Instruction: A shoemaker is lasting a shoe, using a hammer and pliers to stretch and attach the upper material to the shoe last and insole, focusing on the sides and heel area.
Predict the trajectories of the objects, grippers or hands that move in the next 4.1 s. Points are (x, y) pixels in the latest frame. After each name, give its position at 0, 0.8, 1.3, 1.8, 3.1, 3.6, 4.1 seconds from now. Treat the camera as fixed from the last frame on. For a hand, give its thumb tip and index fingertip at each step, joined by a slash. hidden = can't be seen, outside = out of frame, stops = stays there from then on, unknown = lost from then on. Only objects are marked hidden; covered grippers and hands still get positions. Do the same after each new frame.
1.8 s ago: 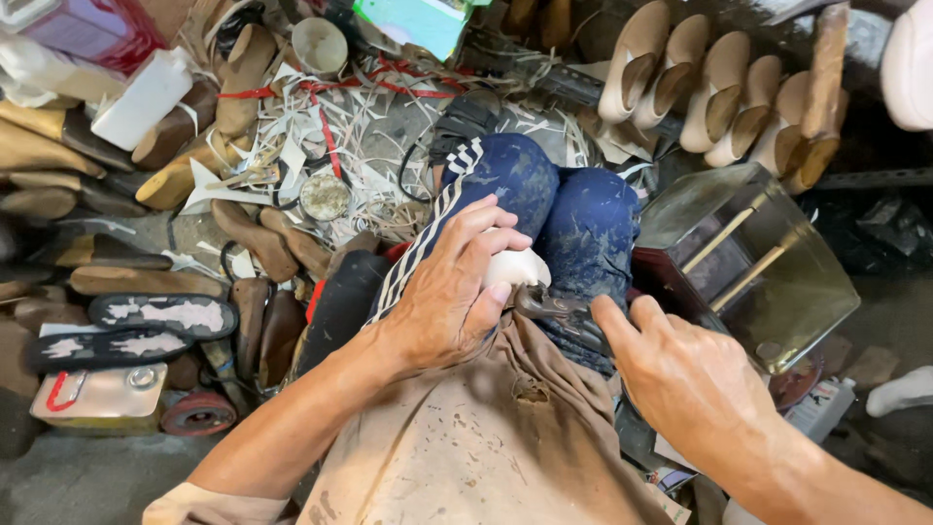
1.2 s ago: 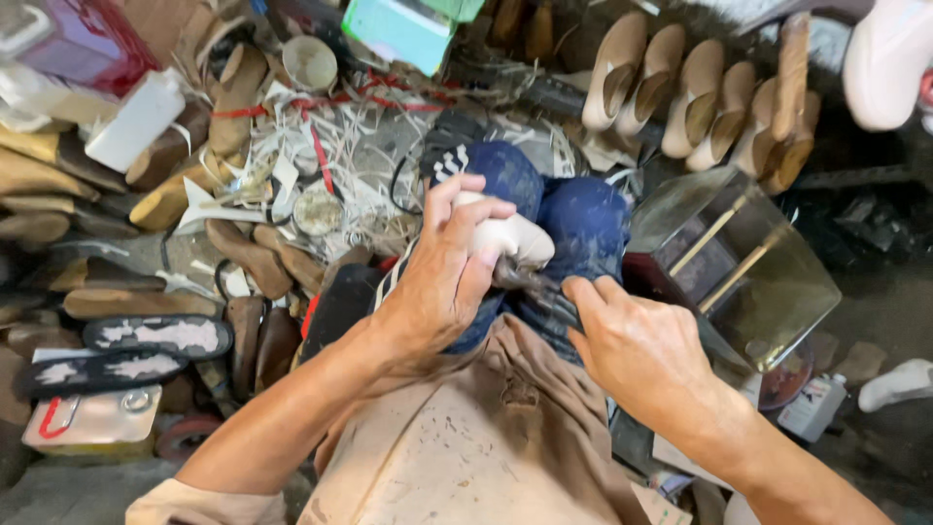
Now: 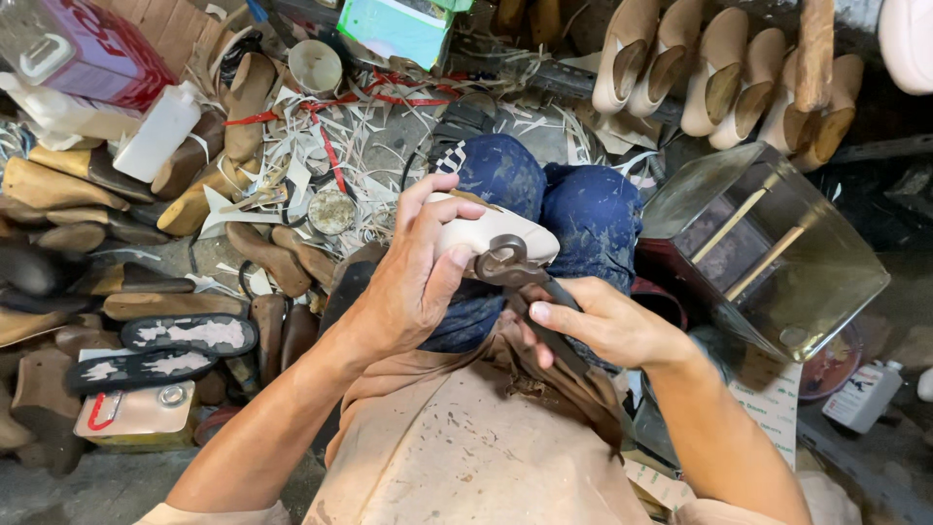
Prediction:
dark metal lasting pliers: (535, 292) (551, 295) (546, 317) (543, 306) (530, 315) (517, 323) (499, 324)
left hand: (463, 256)/(476, 220) (475, 275)/(496, 242) (478, 273)/(494, 236) (475, 278)/(490, 245) (481, 287)/(488, 250) (480, 282)/(481, 229) (471, 287)/(469, 242)
right hand: (532, 318)/(535, 351) (567, 328)/(586, 327) (576, 356)/(573, 313) (552, 327)/(582, 341) (532, 338)/(544, 343) (520, 344)/(522, 325) (489, 343)/(504, 369)

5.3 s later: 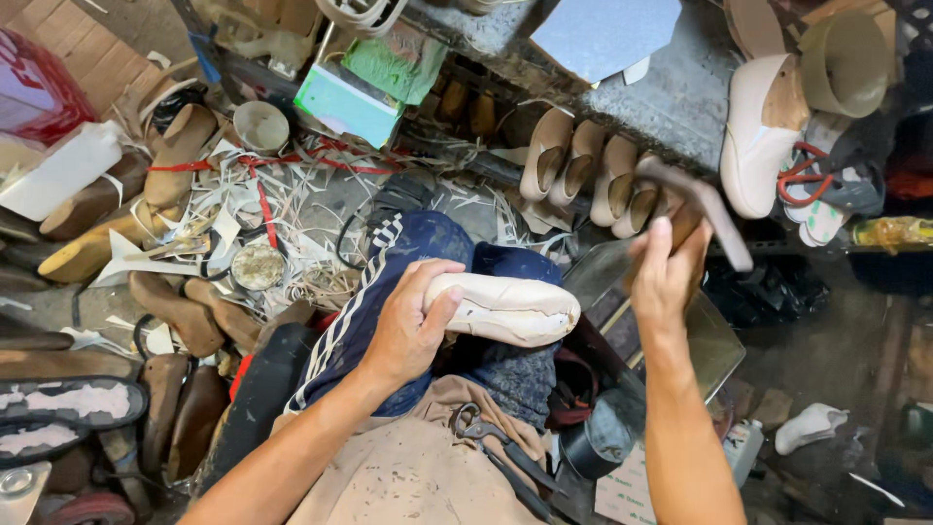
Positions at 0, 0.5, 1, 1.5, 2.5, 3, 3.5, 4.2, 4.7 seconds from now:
cream shoe on wooden last: (503, 308) (498, 308) (495, 299) (514, 300) (461, 322) (463, 322) (454, 323) (427, 339) (427, 336)
wooden-handled cobbler's hammer: (692, 207) (574, 360) (529, 332) (487, 328) (600, 388) (532, 378) (524, 372) (531, 347) (522, 352)
left hand: (459, 298)/(461, 273) (476, 331)/(461, 271) (482, 321)/(460, 269) (484, 324)/(463, 279) (492, 359)/(482, 304) (496, 357)/(483, 309) (482, 356)/(479, 303) (450, 364)/(455, 310) (434, 361)/(439, 305)
right hand: (655, 228)/(689, 215) (495, 347)/(488, 349) (503, 331)/(520, 316) (476, 334)/(496, 332) (588, 395)/(577, 405) (525, 375)/(526, 352) (518, 367)/(527, 342) (520, 361)/(527, 391) (506, 361)/(498, 384)

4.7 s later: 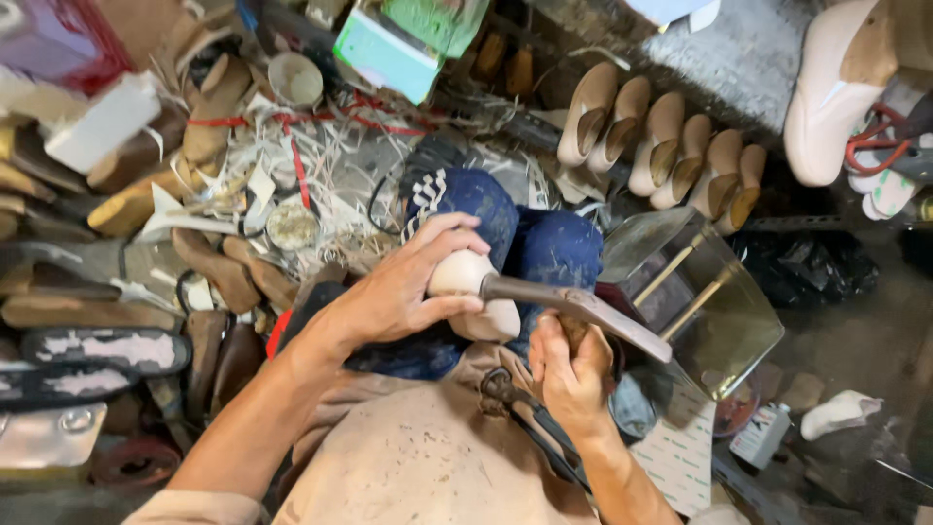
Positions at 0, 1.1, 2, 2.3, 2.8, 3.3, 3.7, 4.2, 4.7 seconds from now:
cream shoe on wooden last: (475, 292) (500, 280) (525, 266) (526, 270) (528, 278) (521, 282) (524, 285) (520, 288) (515, 286)
wooden-handled cobbler's hammer: (576, 309) (590, 307) outside (505, 375) (672, 361) (611, 312) (662, 320) (646, 306) (614, 311)
left hand: (482, 316)/(488, 262) (482, 308)/(478, 251) (488, 299)/(462, 202) (478, 308)/(480, 229) (534, 325)/(536, 292) (538, 331)/(533, 301) (539, 334)/(537, 304) (534, 338)/(534, 310) (533, 340)/(534, 312)
right hand: (551, 322)/(542, 344) (561, 321)/(556, 319) outside (491, 389)/(488, 369) (647, 376)/(630, 364) (581, 308)/(592, 319) (630, 310)/(623, 317) (612, 303)/(609, 300) (590, 318)/(593, 337)

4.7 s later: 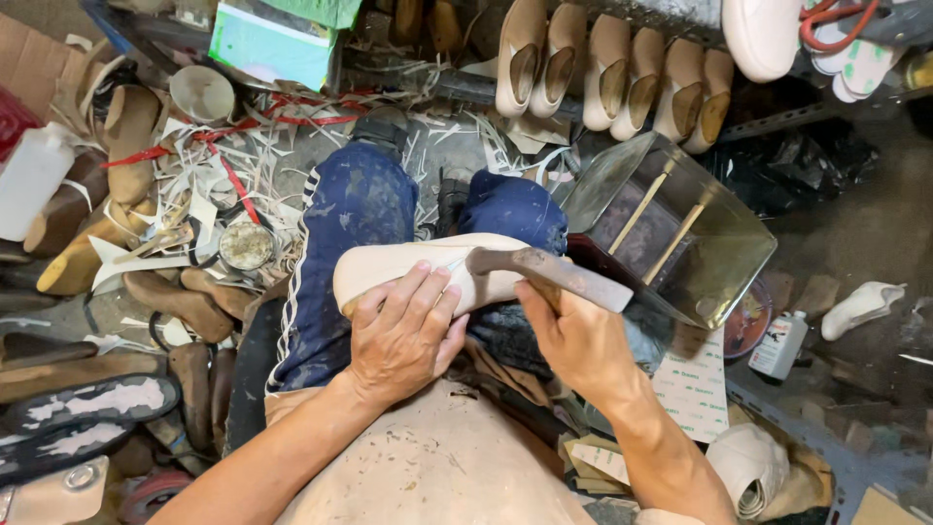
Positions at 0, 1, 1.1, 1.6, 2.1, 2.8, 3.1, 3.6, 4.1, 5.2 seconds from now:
cream shoe on wooden last: (434, 271) (438, 266) (442, 265) (448, 273) (447, 285) (430, 281) (428, 276) (433, 288) (441, 276) (446, 277)
wooden-handled cobbler's hammer: (547, 274) (554, 312) (553, 321) (555, 360) (618, 334) (582, 297) (631, 282) (578, 260) (626, 307) (609, 269)
left hand: (467, 324)/(460, 295) (466, 312)/(452, 281) (466, 309)/(452, 280) (475, 317)/(448, 254) (486, 325)/(456, 309) (477, 322)/(455, 307) (456, 373)/(440, 352) (449, 363)/(427, 323) (463, 319)/(447, 291) (452, 328)/(446, 288)
right hand: (521, 289)/(531, 306) (522, 321)/(539, 329) (529, 334)/(535, 322) (532, 354)/(540, 347) (585, 331)/(574, 351) (554, 309)/(545, 318) (585, 297)/(580, 328) (537, 267)/(548, 253) (600, 330)/(587, 333) (568, 280)/(567, 281)

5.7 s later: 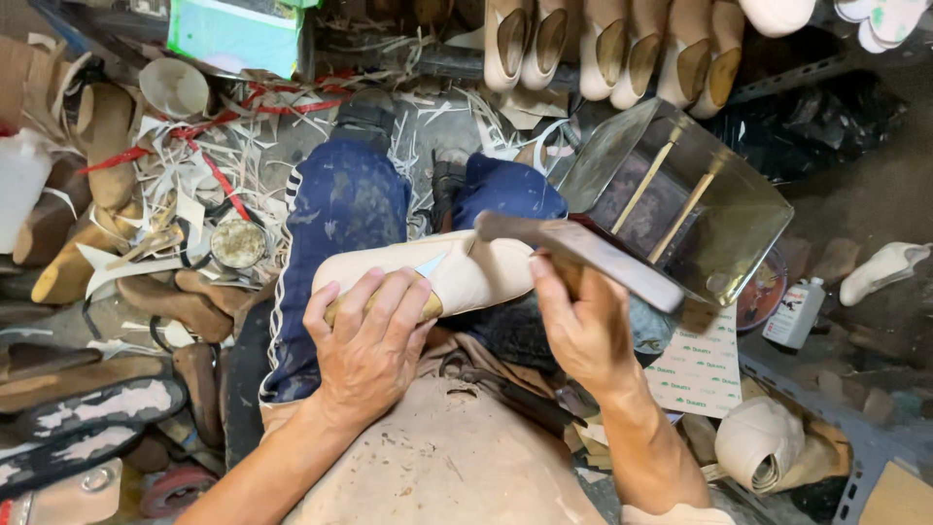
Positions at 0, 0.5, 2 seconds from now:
wooden-handled cobbler's hammer: (573, 249) (565, 247) (597, 346)
left hand: (432, 327)/(430, 289) (432, 321)/(429, 284) (442, 289)/(426, 258)
right hand: (538, 258)/(542, 285) (536, 266)/(547, 278) (559, 337)/(529, 356)

